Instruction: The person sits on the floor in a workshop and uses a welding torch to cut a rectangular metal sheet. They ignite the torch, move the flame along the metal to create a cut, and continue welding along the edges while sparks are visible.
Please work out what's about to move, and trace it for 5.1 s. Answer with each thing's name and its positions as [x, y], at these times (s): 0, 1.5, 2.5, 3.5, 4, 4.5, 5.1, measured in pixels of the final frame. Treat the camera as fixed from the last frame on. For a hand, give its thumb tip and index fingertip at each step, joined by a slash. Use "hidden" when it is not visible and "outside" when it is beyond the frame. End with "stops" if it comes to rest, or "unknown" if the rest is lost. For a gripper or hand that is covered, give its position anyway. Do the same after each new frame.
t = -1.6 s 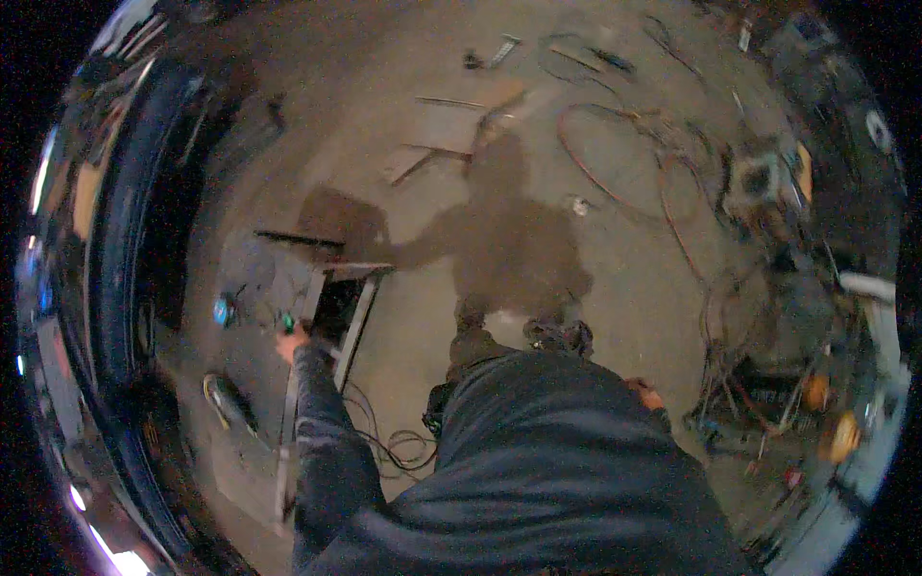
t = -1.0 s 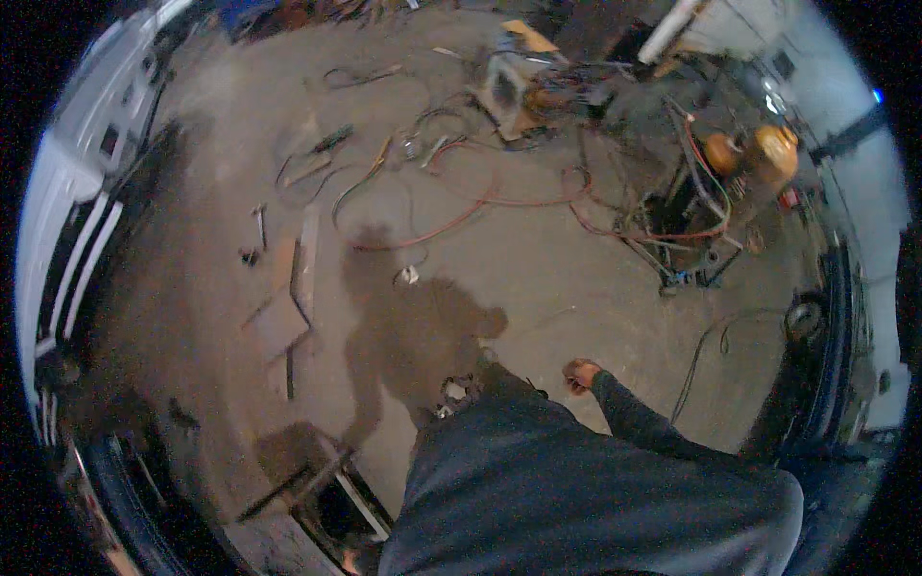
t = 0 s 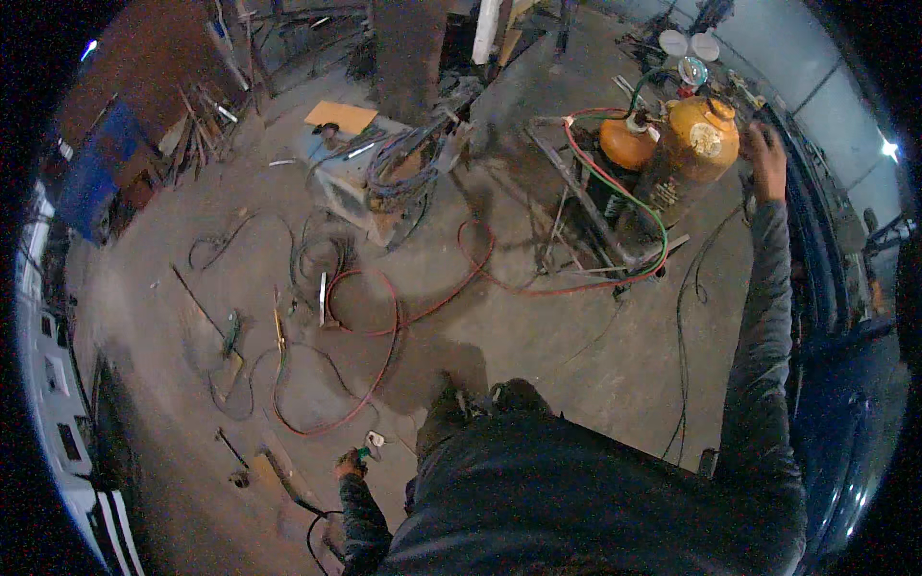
green lighter: [363, 454] [355, 327] [347, 351] [409, 359] [472, 396] [482, 424] [506, 455]
left hand: [351, 449]/[353, 452] [342, 313]/[348, 321] [337, 342]/[336, 348] [397, 352]/[395, 364] [473, 394]/[461, 401] [468, 426]/[469, 432] [491, 466]/[490, 466]
right hand: [754, 127]/[750, 123] [761, 86]/[757, 92] [622, 70]/[616, 80] [575, 100]/[577, 107] [576, 109]/[577, 114] [545, 100]/[545, 102] [414, 199]/[415, 201]

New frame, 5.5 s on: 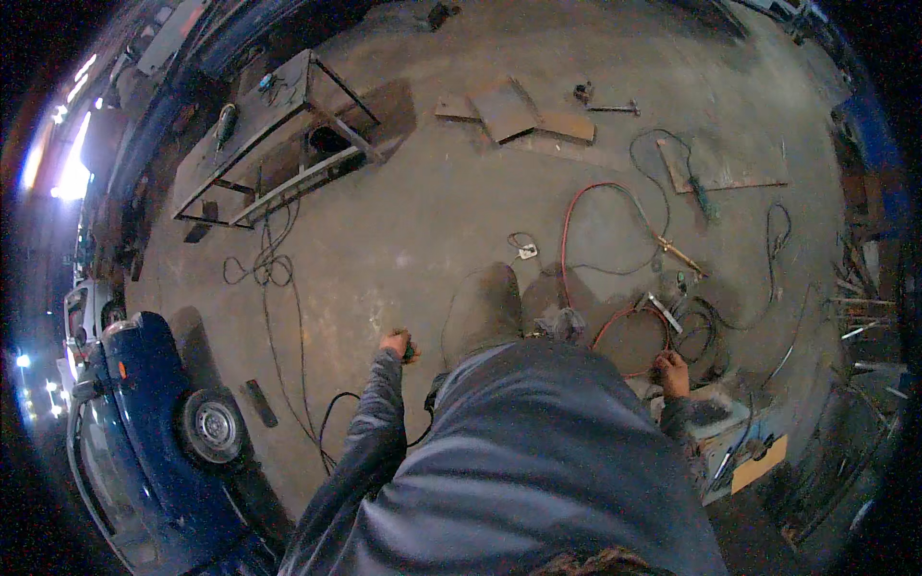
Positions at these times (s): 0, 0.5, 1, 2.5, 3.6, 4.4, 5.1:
green lighter: [411, 353] [403, 278] [408, 129] hidden hidden hidden hidden
brass gas torch with hoses: [680, 256] [680, 256] [680, 256] [680, 256] [707, 203] [644, 100] [661, 113]
left hand: [403, 338]/[403, 335] [401, 261]/[403, 263] [421, 115]/[421, 118] [469, 132]/[465, 134] [489, 140]/[485, 145] [497, 134]/[496, 141] [504, 138]/[503, 145]
right hand: [655, 360]/[652, 360] [585, 296]/[585, 300] [581, 233]/[583, 240] [659, 266]/[655, 267] [685, 207]/[687, 207] [628, 120]/[633, 121] [642, 126]/[645, 127]

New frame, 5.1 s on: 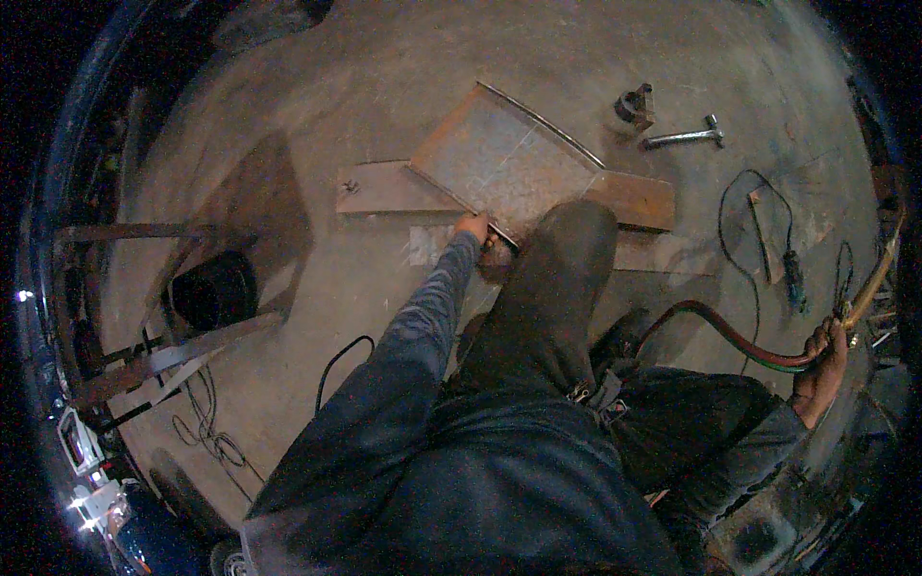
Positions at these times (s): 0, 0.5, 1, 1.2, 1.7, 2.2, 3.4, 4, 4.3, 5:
green lighter: hidden hidden hidden [466, 263] [431, 249] [284, 398] [328, 454] [319, 456] [320, 443] [316, 376]
rectangular metal sheet with folded edges: [504, 163] [487, 178] [495, 181] [495, 178] [469, 193] [314, 312] [320, 402] [319, 401] [324, 391] [277, 303]
rusty yellow steel I-beam: [504, 192] [504, 192] [504, 192] [504, 192] [504, 192] [504, 192] [478, 130] [482, 133] [483, 132] [497, 138]
brass gas torch with hoses: [867, 291] [863, 284] [765, 356] [726, 356] [694, 356] [722, 339] stops
left hand: [483, 213]/[483, 225] [481, 238]/[482, 248] [485, 235]/[496, 243] [479, 226]/[484, 232] [434, 210]/[439, 211] [263, 355]/[271, 349] [318, 441]/[314, 435] [295, 439]/[298, 438] [302, 426]/[300, 426] [285, 344]/[291, 340]
right hand: [836, 317]/[834, 309] [834, 314]/[834, 306] [743, 363]/[742, 358] [725, 365]/[724, 361] [724, 334]/[721, 329] [683, 222]/[685, 217] [654, 122]/[660, 110] [605, 176]/[601, 163] [613, 201]/[608, 192] [661, 209]/[656, 198]

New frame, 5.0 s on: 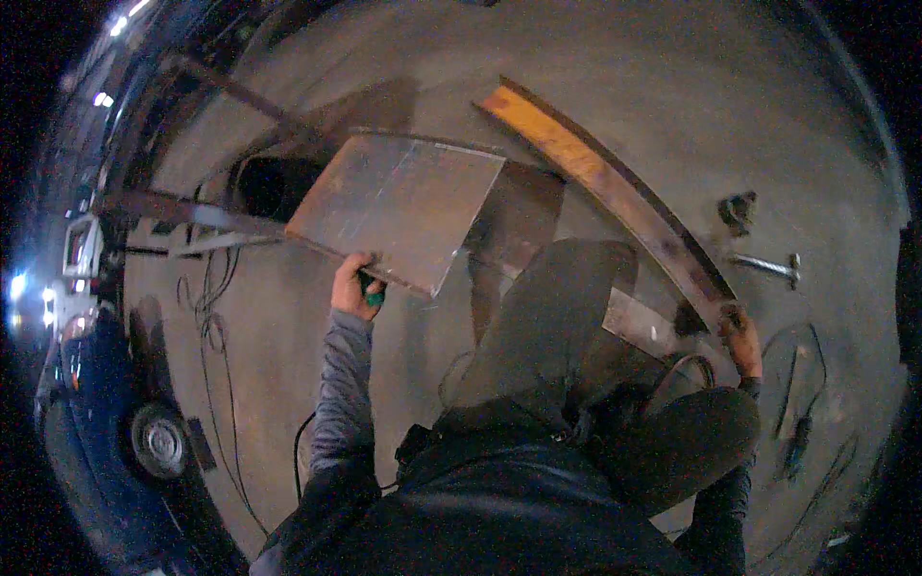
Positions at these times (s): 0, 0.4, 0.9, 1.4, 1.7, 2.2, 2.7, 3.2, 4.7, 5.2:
green lighter: [373, 297] [533, 225] [548, 254] [530, 239] hidden hidden hidden [508, 233] [717, 280] [608, 189]
rectangular metal sheet with folded edges: [396, 209] [572, 155] [599, 183] [595, 176] [617, 188] [617, 166] stops
rusty yellow steel I-beam: [622, 194] [603, 182] stops
brass gas torch with hoses: [721, 460] [721, 460] [721, 460] [721, 460] [721, 460] [719, 466] [710, 474] [782, 552] [730, 155] [743, 166]
left hand: [365, 254]/[372, 255] [540, 190]/[538, 192] [573, 230]/[570, 239] [555, 217]/[558, 226] [561, 220]/[555, 220] [504, 262]/[500, 267] [498, 286]/[495, 289] [518, 230]/[518, 229] [727, 296]/[744, 263] [656, 212]/[663, 206]
right hand: [726, 320]/[727, 309] [732, 454]/[733, 448] [635, 526]/[634, 521] [645, 512]/[641, 506] [665, 486]/[659, 479] [713, 440]/[705, 434] [721, 459]/[716, 451] [781, 547]/[791, 540] [746, 289]/[756, 267] [728, 288]/[749, 266]

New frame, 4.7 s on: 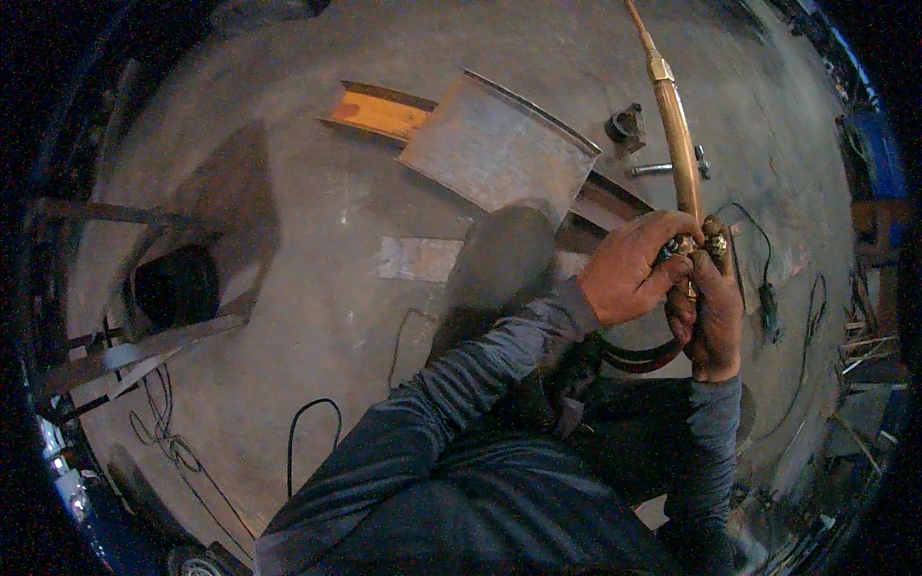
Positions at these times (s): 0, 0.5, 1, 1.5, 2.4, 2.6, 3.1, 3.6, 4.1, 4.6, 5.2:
green lighter: [670, 251] [538, 189] [429, 155] [430, 78] [435, 48] [440, 26] [433, 22] [635, 230] [708, 217] [703, 216] [699, 207]
brass gas torch with hoses: [681, 156] [705, 177] [763, 171] [781, 154] [816, 141] [812, 142] [832, 168] [800, 140] [818, 135] [820, 155] [821, 168]
left hand: [683, 263]/[692, 229] [582, 187]/[584, 177] [439, 158]/[433, 138] [423, 77]/[414, 67] [425, 36]/[415, 31] [436, 21]/[421, 11] [442, 24]/[420, 15] [655, 244]/[654, 211] [734, 230]/[726, 208] [728, 222]/[723, 202] [722, 213]/[722, 188]
right hand: [698, 250]/[698, 222] [680, 253]/[693, 223] [686, 270]/[696, 227] [686, 292]/[692, 239] [697, 290]/[700, 234] [696, 291]/[697, 235] [716, 294]/[700, 250] [747, 247]/[735, 219] [781, 214]/[758, 197] [766, 217]/[746, 202] [759, 199]/[741, 187]

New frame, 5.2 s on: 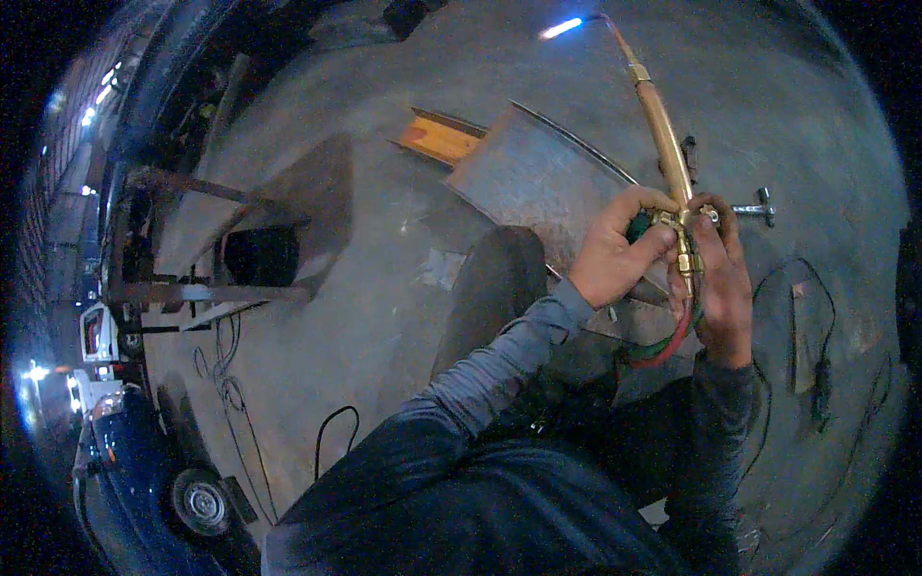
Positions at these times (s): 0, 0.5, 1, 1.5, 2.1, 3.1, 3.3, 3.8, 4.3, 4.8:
green lighter: [640, 226] [651, 208] hidden hidden hidden [635, 210] [623, 206] stops
rectangular metal sheet with folded edges: [540, 184] [540, 184] [544, 178] [556, 182] [556, 174] [535, 168] stops
brass gas torch with hoses: [664, 144] [674, 132] [769, 187] [775, 205] [747, 173] [669, 202] [659, 194] [658, 190] stops
left hand: [668, 233]/[669, 207] [677, 218]/[672, 195] [512, 195]/[508, 206] [543, 224]/[533, 244] [542, 227]/[529, 234] [647, 166]/[653, 180] [632, 161]/[639, 175] [632, 161]/[637, 174] stops
right hand: [705, 215]/[693, 205] [703, 198]/[696, 189] [781, 285]/[788, 267] [775, 309]/[789, 289] [765, 320]/[784, 265] [700, 258]/[706, 235] [688, 240]/[692, 219] [693, 220]/[703, 194] [696, 214]/[705, 189] [698, 211]/[706, 189]

